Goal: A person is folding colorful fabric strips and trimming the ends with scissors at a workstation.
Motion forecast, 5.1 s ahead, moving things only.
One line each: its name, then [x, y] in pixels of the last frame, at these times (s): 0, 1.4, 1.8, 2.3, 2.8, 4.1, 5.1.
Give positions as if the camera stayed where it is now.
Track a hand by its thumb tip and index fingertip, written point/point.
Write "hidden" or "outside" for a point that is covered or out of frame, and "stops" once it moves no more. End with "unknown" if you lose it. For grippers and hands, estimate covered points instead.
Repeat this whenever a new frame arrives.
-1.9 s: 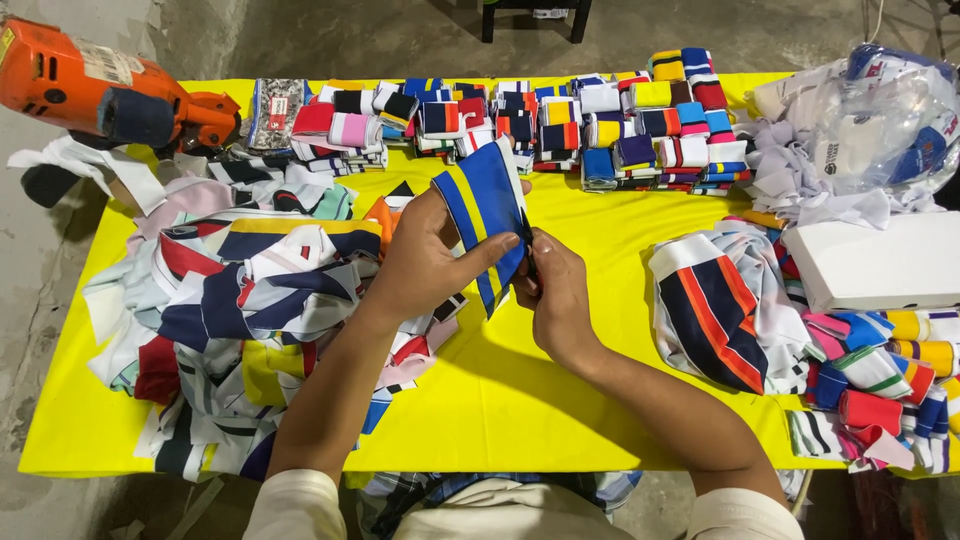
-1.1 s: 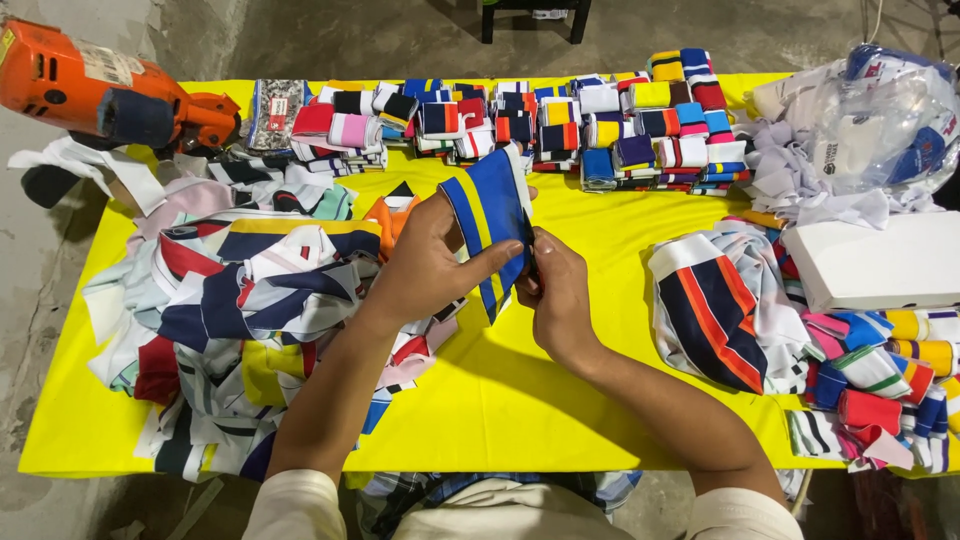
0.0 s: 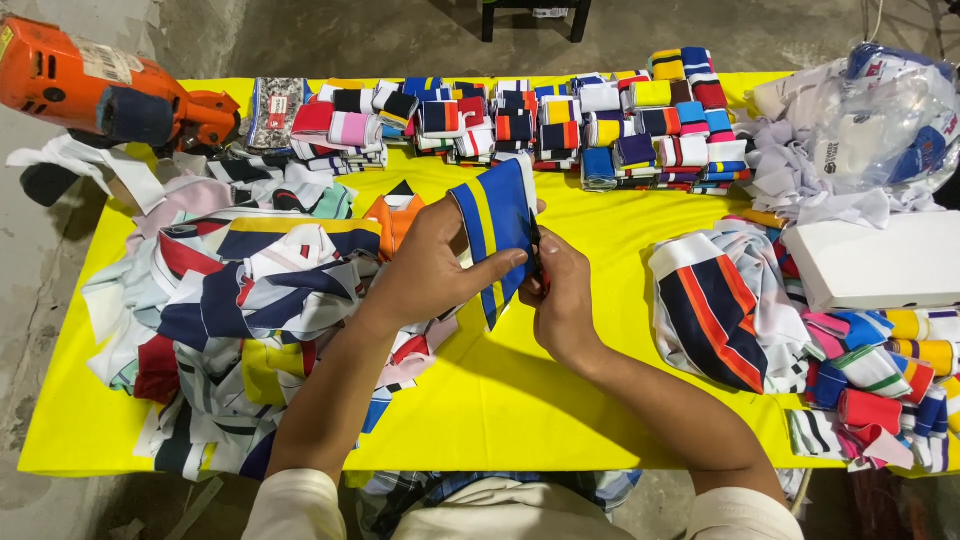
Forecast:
blue fabric strip with yellow stripes: [499, 231] [508, 244] [507, 240] [507, 240] [500, 237] [460, 208] [489, 236]
red and black thread snips: [537, 255] [541, 264] [542, 255] [544, 255] [543, 243] [569, 218] [551, 208]
left hand: [517, 263]/[509, 211] [523, 274]/[517, 219] [526, 266]/[514, 210] [522, 271]/[513, 211] [509, 263]/[510, 203] [478, 201]/[486, 196] [489, 213]/[501, 214]
right hand: [546, 242]/[519, 265] [556, 237]/[516, 238] [558, 253]/[519, 248] [560, 253]/[522, 244] [562, 236]/[521, 253] [530, 237]/[519, 238] [524, 229]/[513, 222]

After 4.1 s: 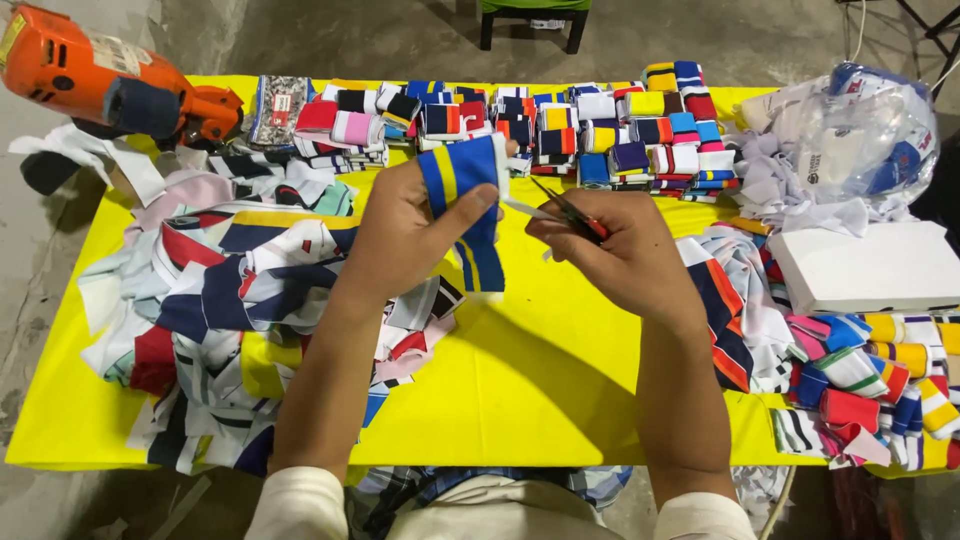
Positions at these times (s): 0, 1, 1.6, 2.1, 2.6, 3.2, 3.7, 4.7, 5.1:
blue fabric strip with yellow stripes: [471, 202] [494, 233] [488, 219] [490, 226] [496, 243] [493, 225] [495, 225] [486, 231] [490, 239]
red and black thread snips: [574, 214] [554, 207] [546, 217] [557, 209] [555, 191] [553, 201] [553, 208] [539, 209] [551, 206]
left hand: [490, 196]/[496, 192] [497, 210]/[506, 212] [495, 222]/[498, 202] [505, 216]/[504, 221] [511, 228]/[520, 241] [508, 205]/[517, 204] [507, 207]/[519, 191] [494, 231]/[490, 223] [491, 206]/[489, 234]
right hand: [536, 232]/[526, 233] [528, 227]/[518, 220] [520, 240]/[511, 228] [525, 230]/[517, 222] [527, 221]/[522, 215] [531, 222]/[524, 214] [527, 221]/[520, 211] [518, 226]/[507, 213] [522, 222]/[516, 202]

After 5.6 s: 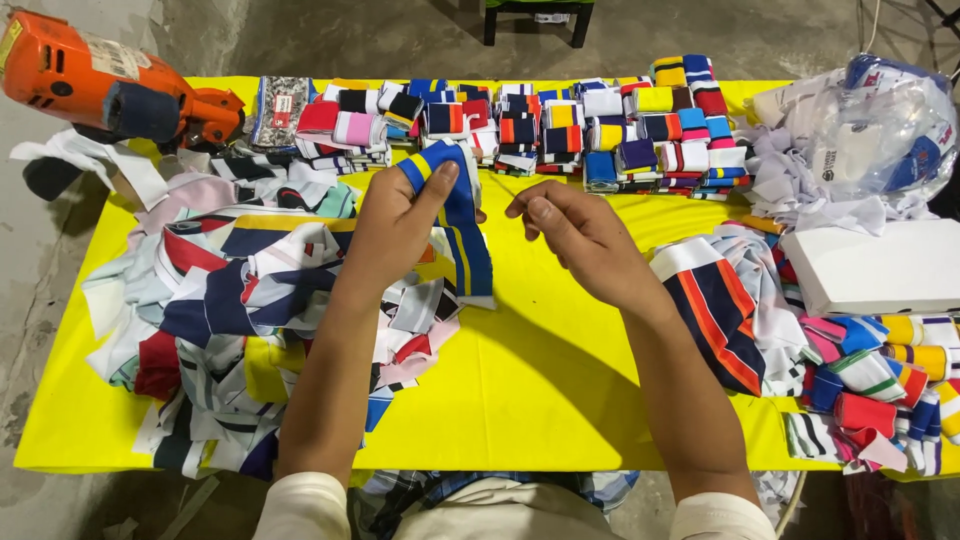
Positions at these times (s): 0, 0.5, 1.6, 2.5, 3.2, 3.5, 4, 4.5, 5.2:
blue fabric strip with yellow stripes: [458, 213] [442, 210] [447, 206] [467, 211] [467, 210] [472, 215] stops
red and black thread snips: [523, 204] [500, 213] [502, 222] [511, 223] [513, 223] stops
left hand: [453, 157]/[464, 197] [446, 171]/[451, 170] [445, 189]/[440, 165] [481, 209]/[472, 177] [475, 201]/[462, 170] [484, 206]/[473, 181] [496, 205]/[481, 190] [498, 213]/[479, 192] [496, 215]/[477, 193]
right hand: [537, 197]/[507, 206] [519, 212]/[486, 218] [510, 214]/[487, 230] [520, 209]/[490, 222] [522, 209]/[492, 231] [520, 209]/[492, 234] [524, 210]/[499, 235] stops

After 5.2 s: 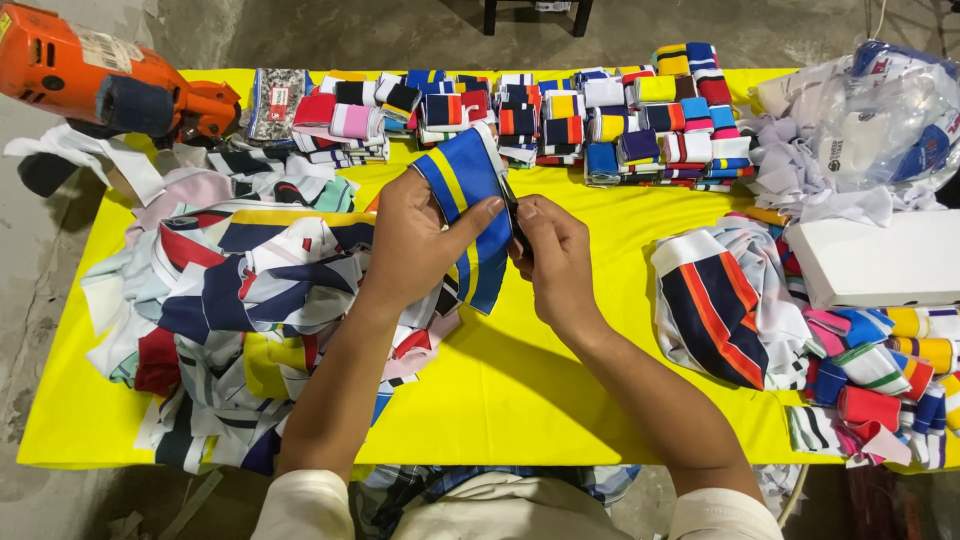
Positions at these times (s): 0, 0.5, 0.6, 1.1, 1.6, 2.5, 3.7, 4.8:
blue fabric strip with yellow stripes: [474, 207] [483, 217] [483, 217] [479, 216] [490, 222] [466, 217] [486, 235] [470, 224]
red and black thread snips: [516, 220] [520, 224] [521, 226] [522, 222] [527, 225] [597, 178] [542, 218] [561, 196]
left hand: [493, 207]/[474, 184] [502, 217]/[492, 188] [511, 218]/[503, 189] [505, 212]/[492, 182] [506, 220]/[498, 191] [489, 244]/[478, 186] [503, 235]/[516, 201] [494, 176]/[495, 218]
right hand: [527, 204]/[499, 229] [529, 202]/[502, 226] [528, 204]/[500, 226] [531, 204]/[500, 228] [530, 198]/[502, 226] [549, 183]/[544, 161] [510, 238]/[500, 226] [532, 211]/[524, 201]

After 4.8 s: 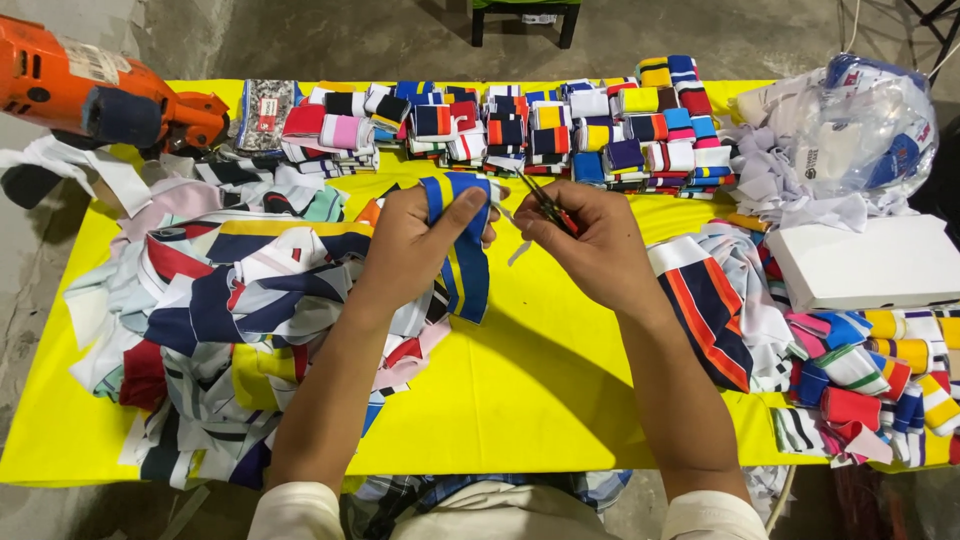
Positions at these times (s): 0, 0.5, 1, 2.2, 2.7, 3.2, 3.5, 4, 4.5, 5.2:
blue fabric strip with yellow stripes: [462, 235] [440, 225] [458, 226] [466, 213] [468, 213] [471, 211] [472, 212] [466, 211] [475, 216] [478, 217]
red and black thread snips: [550, 207] [518, 212] [500, 206] [507, 219] [509, 221] [512, 218] [515, 217] [510, 225] [514, 220] [518, 221]
left hand: [485, 189]/[487, 229] [426, 151]/[466, 191] [448, 170]/[458, 224] [480, 197]/[470, 176] [485, 206]/[475, 180] [494, 213]/[481, 186] [492, 214]/[479, 185] [486, 210]/[475, 176] [486, 220]/[485, 191] [491, 224]/[485, 190]
right hand: [522, 222]/[515, 212] [536, 199]/[495, 231] [521, 201]/[483, 237] [521, 203]/[492, 247] [526, 201]/[494, 245] [526, 200]/[497, 244] [532, 199]/[499, 243] [526, 200]/[496, 248] [531, 200]/[500, 245] [534, 200]/[502, 246]

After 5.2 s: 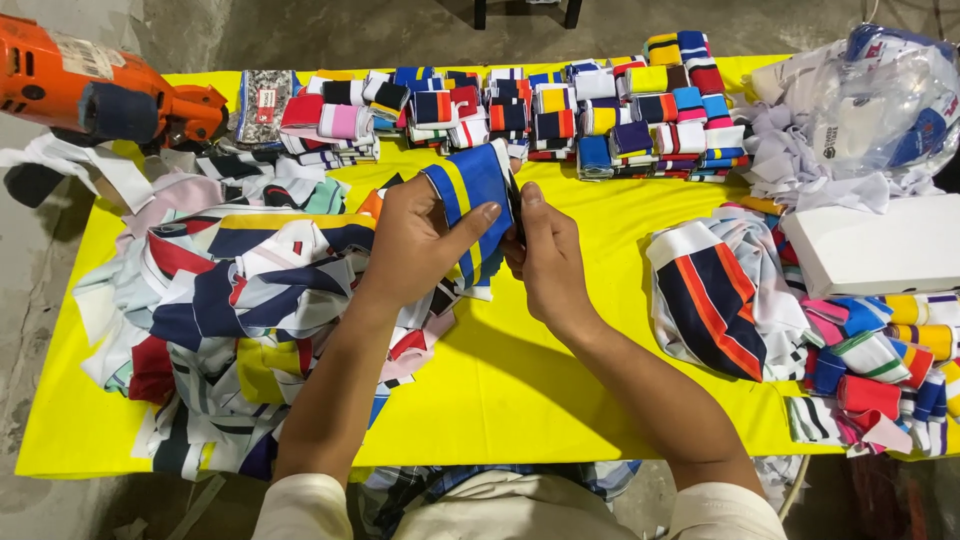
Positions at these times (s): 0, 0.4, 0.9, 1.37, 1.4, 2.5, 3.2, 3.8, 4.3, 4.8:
blue fabric strip with yellow stripes: [475, 206] [476, 205] [475, 206] [481, 213] [481, 213] [487, 215] [488, 214] [488, 217] [486, 217] [454, 205]
red and black thread snips: [518, 208] [515, 209] [515, 208] [517, 212] [516, 212] [524, 208] [526, 209] [525, 214] [521, 216] [593, 170]
left hand: [489, 212]/[482, 177] [490, 214]/[481, 178] [495, 213]/[486, 177] [502, 222]/[495, 186] [502, 222]/[495, 186] [512, 232]/[505, 194] [508, 237]/[499, 198] [507, 245]/[496, 204] [510, 251]/[495, 203] [485, 247]/[474, 178]
right hand: [534, 186]/[502, 234] [529, 188]/[502, 238] [529, 187]/[501, 239] [526, 182]/[497, 232] [524, 184]/[496, 233] [537, 172]/[493, 218] [538, 177]/[499, 222] [536, 174]/[497, 220] [530, 183]/[490, 217] [556, 158]/[541, 163]

